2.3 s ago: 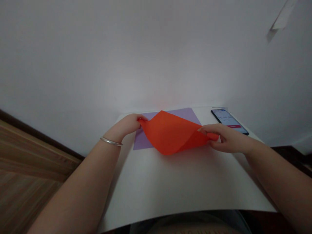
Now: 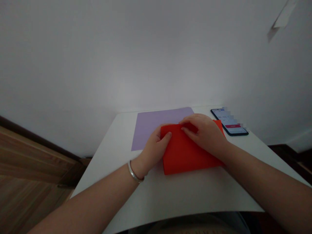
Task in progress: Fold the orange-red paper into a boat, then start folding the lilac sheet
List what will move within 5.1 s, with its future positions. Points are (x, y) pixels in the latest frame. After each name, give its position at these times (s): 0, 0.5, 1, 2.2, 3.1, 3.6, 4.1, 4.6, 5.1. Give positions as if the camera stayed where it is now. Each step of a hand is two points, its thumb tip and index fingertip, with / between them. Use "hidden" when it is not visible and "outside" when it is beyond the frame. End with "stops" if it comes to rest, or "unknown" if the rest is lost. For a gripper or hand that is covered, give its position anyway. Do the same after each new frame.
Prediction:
orange-red paper sheet: (192, 147) (186, 138) (187, 140) (191, 143) (194, 143) (196, 142) (196, 144) (188, 141) (188, 141)
left hand: (173, 133)/(174, 127) (164, 129)/(160, 118) (164, 129)/(160, 120) (166, 129)/(167, 124) (166, 126)/(173, 127) (170, 130)/(175, 126) (171, 130)/(175, 126) (159, 124)/(162, 119) (159, 123)/(160, 118)
right hand: (185, 128)/(180, 125) (205, 121)/(209, 108) (206, 120)/(210, 118) (175, 128)/(170, 124) (181, 124)/(171, 123) (182, 125)/(169, 123) (179, 127)/(167, 125) (198, 125)/(188, 120) (206, 121)/(203, 118)

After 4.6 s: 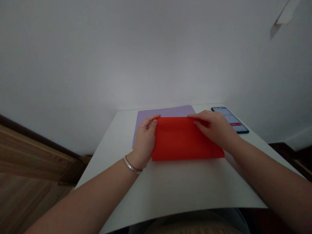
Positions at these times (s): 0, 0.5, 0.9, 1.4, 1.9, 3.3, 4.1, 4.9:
orange-red paper sheet: (186, 138) (186, 138) (183, 137) (182, 136) (181, 137) (179, 137) (178, 134) (178, 134)
left hand: (158, 121)/(161, 116) (158, 121)/(159, 116) (157, 123)/(161, 118) (156, 126)/(163, 125) (156, 129)/(162, 128) (169, 138)/(170, 131) (175, 146)/(169, 129) (178, 149)/(169, 127)
right hand: (197, 122)/(187, 117) (205, 119)/(202, 116) (201, 120)/(200, 118) (198, 122)/(193, 122) (196, 123)/(191, 124) (189, 132)/(185, 129) (183, 146)/(185, 129) (182, 148)/(187, 128)

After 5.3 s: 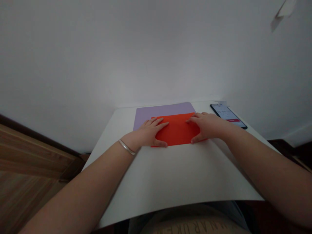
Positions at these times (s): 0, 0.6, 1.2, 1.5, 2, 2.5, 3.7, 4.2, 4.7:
orange-red paper sheet: (176, 129) (177, 131) (177, 130) (176, 126) (176, 125) (176, 125) (172, 118) (166, 119) (167, 117)
left hand: (167, 146)/(167, 123) (155, 150)/(160, 124) (162, 144)/(160, 123) (173, 137)/(169, 124) (179, 143)/(174, 126) (176, 140)/(176, 126) (172, 130)/(169, 131) (166, 130)/(161, 133) (167, 128)/(163, 131)
right hand: (191, 141)/(187, 121) (203, 141)/(194, 122) (200, 141)/(194, 123) (189, 138)/(182, 127) (184, 138)/(179, 138) (181, 138)/(176, 132) (185, 126)/(185, 128) (199, 123)/(196, 122) (188, 123)/(188, 125)

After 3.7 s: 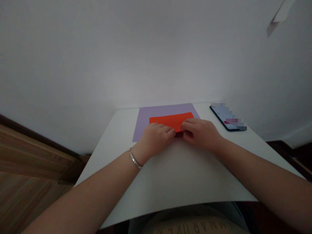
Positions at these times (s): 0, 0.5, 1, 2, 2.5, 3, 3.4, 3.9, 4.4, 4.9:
orange-red paper sheet: (173, 124) (167, 124) (169, 122) (167, 123) (179, 122) (182, 122) (183, 121) (176, 122) (172, 128) (181, 130)
left hand: (173, 135)/(170, 136) (167, 135)/(163, 137) (169, 133)/(165, 135) (175, 135)/(173, 133) (165, 131)/(165, 131) (156, 130)/(159, 131) (158, 128)/(158, 120) (166, 127)/(168, 125) (158, 121)/(157, 110) (174, 125)/(178, 121)
right hand: (186, 131)/(185, 133) (199, 127)/(196, 127) (188, 128)/(188, 130) (178, 133)/(179, 134) (190, 129)/(188, 131) (192, 130)/(191, 131) (194, 129)/(193, 130) (189, 130)/(185, 126) (187, 138)/(183, 139) (185, 129)/(182, 128)

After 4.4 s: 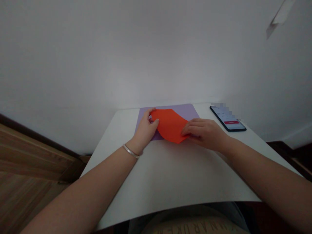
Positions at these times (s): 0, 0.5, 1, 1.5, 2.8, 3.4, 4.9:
orange-red paper sheet: (173, 126) (181, 128) (183, 130) (185, 131) (184, 130) (178, 129) (180, 133)
left hand: (159, 119)/(157, 109) (174, 123)/(178, 120) (172, 124)/(175, 117) (171, 122)/(172, 117) (169, 122)/(172, 119) (159, 117)/(161, 115) (162, 127)/(165, 128)
right hand: (187, 136)/(183, 137) (185, 127)/(182, 127) (186, 124)/(185, 116) (189, 120)/(190, 117) (189, 118)/(193, 121) (188, 121)/(185, 117) (188, 124)/(185, 124)

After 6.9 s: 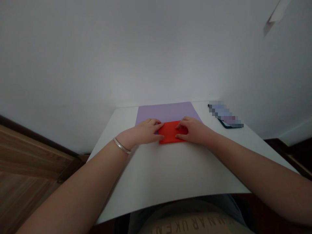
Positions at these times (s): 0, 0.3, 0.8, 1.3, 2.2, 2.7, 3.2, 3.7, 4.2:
left hand: (162, 136)/(164, 126) (166, 140)/(163, 126) (164, 142)/(163, 124) (161, 144)/(160, 123) (169, 141)/(160, 123) (169, 137)/(159, 122) (167, 142)/(160, 123) (158, 146)/(160, 124) (167, 142)/(167, 132)
right hand: (177, 136)/(178, 130) (174, 138)/(177, 129) (174, 141)/(177, 129) (186, 140)/(184, 127) (186, 140)/(187, 127) (167, 141)/(176, 128) (184, 141)/(185, 125) (195, 141)/(190, 123) (185, 138)/(182, 131)

